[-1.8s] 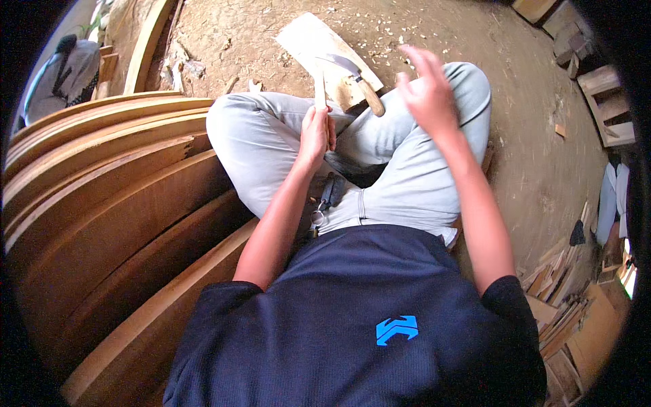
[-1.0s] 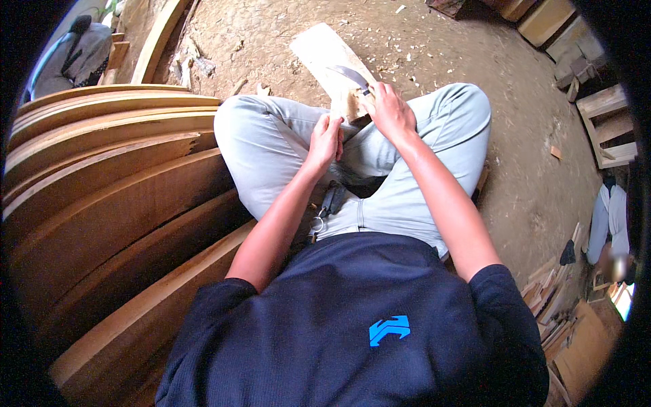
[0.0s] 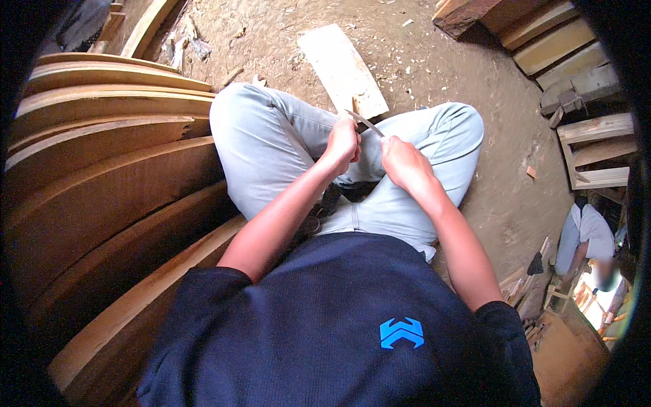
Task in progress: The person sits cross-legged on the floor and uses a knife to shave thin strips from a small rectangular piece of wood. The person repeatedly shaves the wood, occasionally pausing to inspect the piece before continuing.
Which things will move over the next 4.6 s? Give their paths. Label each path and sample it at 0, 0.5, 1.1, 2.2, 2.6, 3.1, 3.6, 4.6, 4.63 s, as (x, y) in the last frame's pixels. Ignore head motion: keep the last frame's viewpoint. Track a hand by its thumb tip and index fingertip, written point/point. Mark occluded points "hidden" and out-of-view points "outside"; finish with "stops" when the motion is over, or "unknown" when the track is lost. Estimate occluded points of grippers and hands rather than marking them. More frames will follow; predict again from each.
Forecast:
curved knife with wooden handle: (371, 126) (370, 123) (373, 121) (372, 129) (373, 122) (371, 106) (373, 116) (371, 107) (371, 108)
right hand: (387, 142)/(394, 152) (384, 140)/(391, 148) (391, 135)/(398, 146) (387, 142)/(392, 155) (389, 141)/(390, 149) (381, 120)/(384, 129) (385, 134)/(387, 141) (380, 124)/(383, 129) (382, 124)/(384, 129)

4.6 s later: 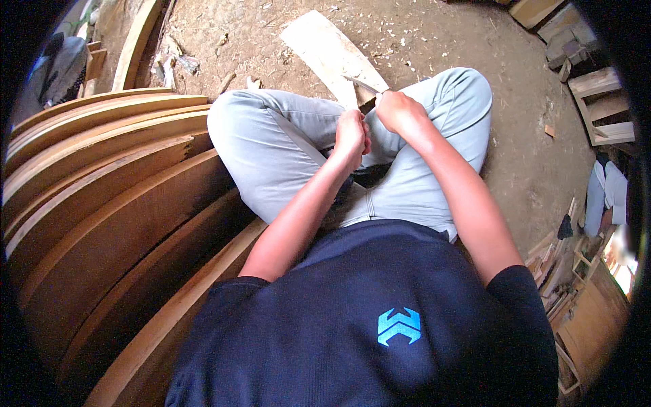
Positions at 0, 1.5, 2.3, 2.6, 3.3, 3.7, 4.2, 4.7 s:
curved knife with wooden handle: (369, 89) (377, 110) (374, 108) (363, 88) (375, 106) stops
left hand: (359, 115)/(364, 119) (347, 116)/(353, 119) (350, 112)/(355, 118) (351, 111)/(356, 117) (354, 111)/(355, 118) (353, 112)/(349, 121) (355, 106)/(357, 120) (352, 111)/(357, 117)
right hand: (384, 102)/(388, 107) (392, 121)/(401, 130) (393, 128)/(397, 129) (379, 110)/(382, 113) (396, 118)/(404, 126) (399, 121)/(404, 124) (389, 126)/(391, 127) (392, 117)/(400, 125)

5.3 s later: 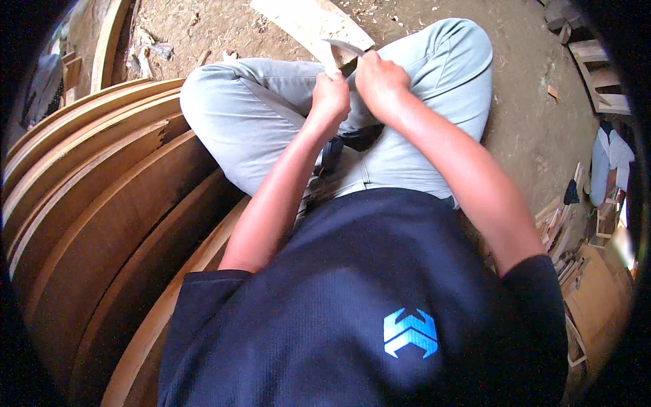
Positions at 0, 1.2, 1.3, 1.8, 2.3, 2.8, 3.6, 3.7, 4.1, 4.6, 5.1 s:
curved knife with wooden handle: (352, 49) (359, 65) (358, 64) (361, 59) (360, 60) (361, 52) (357, 43) (363, 47) (366, 67) (358, 46) (368, 63)
right hand: (366, 72)/(372, 75) (380, 83)/(389, 86) (378, 83)/(384, 85) (379, 68)/(392, 79) (380, 75)/(388, 82) (379, 65)/(386, 73) (374, 59)/(381, 65) (380, 58)/(388, 67) (384, 77)/(397, 87) (377, 60)/(383, 65) (387, 75)/(398, 84)

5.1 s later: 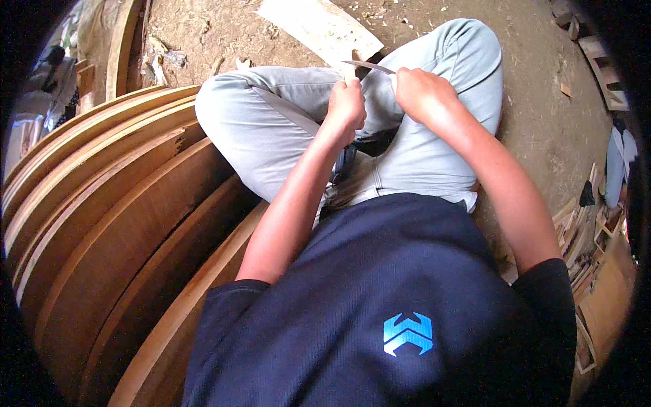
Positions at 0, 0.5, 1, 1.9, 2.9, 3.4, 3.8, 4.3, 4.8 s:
curved knife with wooden handle: (377, 67) (374, 52) (374, 66) (375, 69) (374, 63) (372, 63) (369, 65) (380, 34) (360, 33)
small rectangular piece of wood: (349, 73) (348, 70) (347, 74) (347, 74) (348, 72) (346, 70) (347, 73) (327, 53) (316, 51)
left hand: (358, 79)/(361, 88) (358, 79)/(360, 88) (355, 81)/(357, 89) (356, 82)/(358, 89) (357, 83)/(360, 88) (355, 82)/(357, 89) (356, 85)/(357, 90) (339, 65)/(333, 66) (330, 66)/(318, 66)
right hand: (397, 78)/(409, 87) (391, 68)/(397, 73) (395, 78)/(403, 84) (396, 83)/(405, 91) (396, 79)/(401, 85) (398, 81)/(399, 85) (389, 81)/(391, 84) (398, 44)/(401, 57) (383, 45)/(383, 53)

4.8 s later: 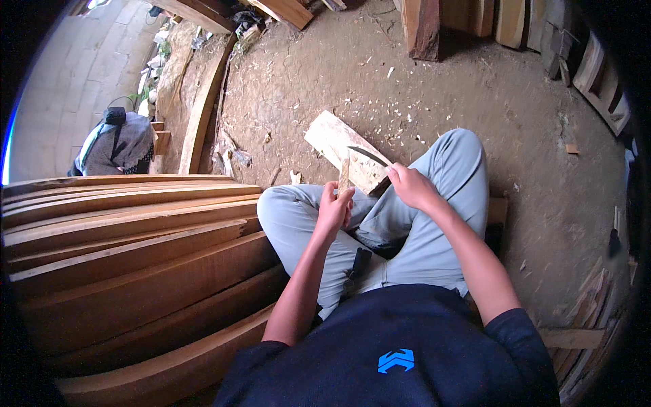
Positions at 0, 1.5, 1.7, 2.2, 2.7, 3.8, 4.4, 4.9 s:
curved knife with wooden handle: (376, 159) (378, 182) (380, 188) (381, 193) (384, 189) (385, 183) (389, 169) (388, 186)
small rectangular piece of wood: (344, 176) (355, 192) (358, 197) (364, 193) (364, 192) (365, 188) (371, 186) (367, 191)
left hand: (353, 188)/(346, 187) (349, 197)/(363, 203) (354, 201)/(366, 207) (364, 197)/(373, 205) (367, 196)/(374, 201) (370, 194)/(376, 197) (377, 196)/(382, 198) (374, 198)/(378, 200)
right hand: (392, 167)/(395, 173) (393, 188)/(401, 194) (395, 193)/(406, 201) (394, 200)/(410, 207) (394, 201)/(407, 207) (401, 191)/(413, 195) (400, 177)/(411, 180) (400, 191)/(416, 198)

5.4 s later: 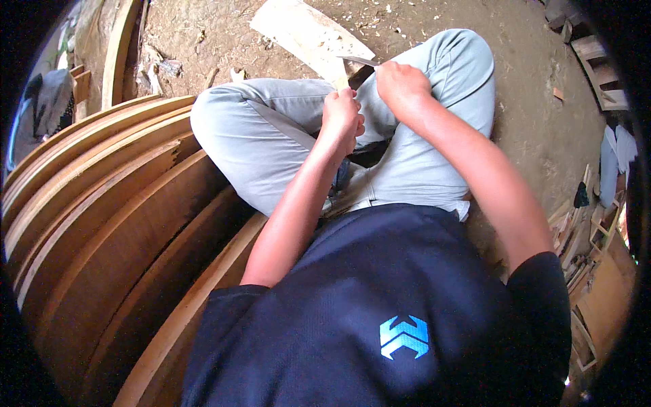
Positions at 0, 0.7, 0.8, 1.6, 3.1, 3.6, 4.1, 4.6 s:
curved knife with wooden handle: (365, 62) (365, 70) (363, 69) (366, 76) (360, 66) (366, 75) stops
right hand: (386, 77)/(391, 81) (388, 85)/(393, 87) (386, 84)/(390, 86) (394, 89)/(396, 91) (383, 77)/(390, 80) (392, 91)/(393, 94) (389, 77)/(402, 81) (391, 86)/(394, 86)

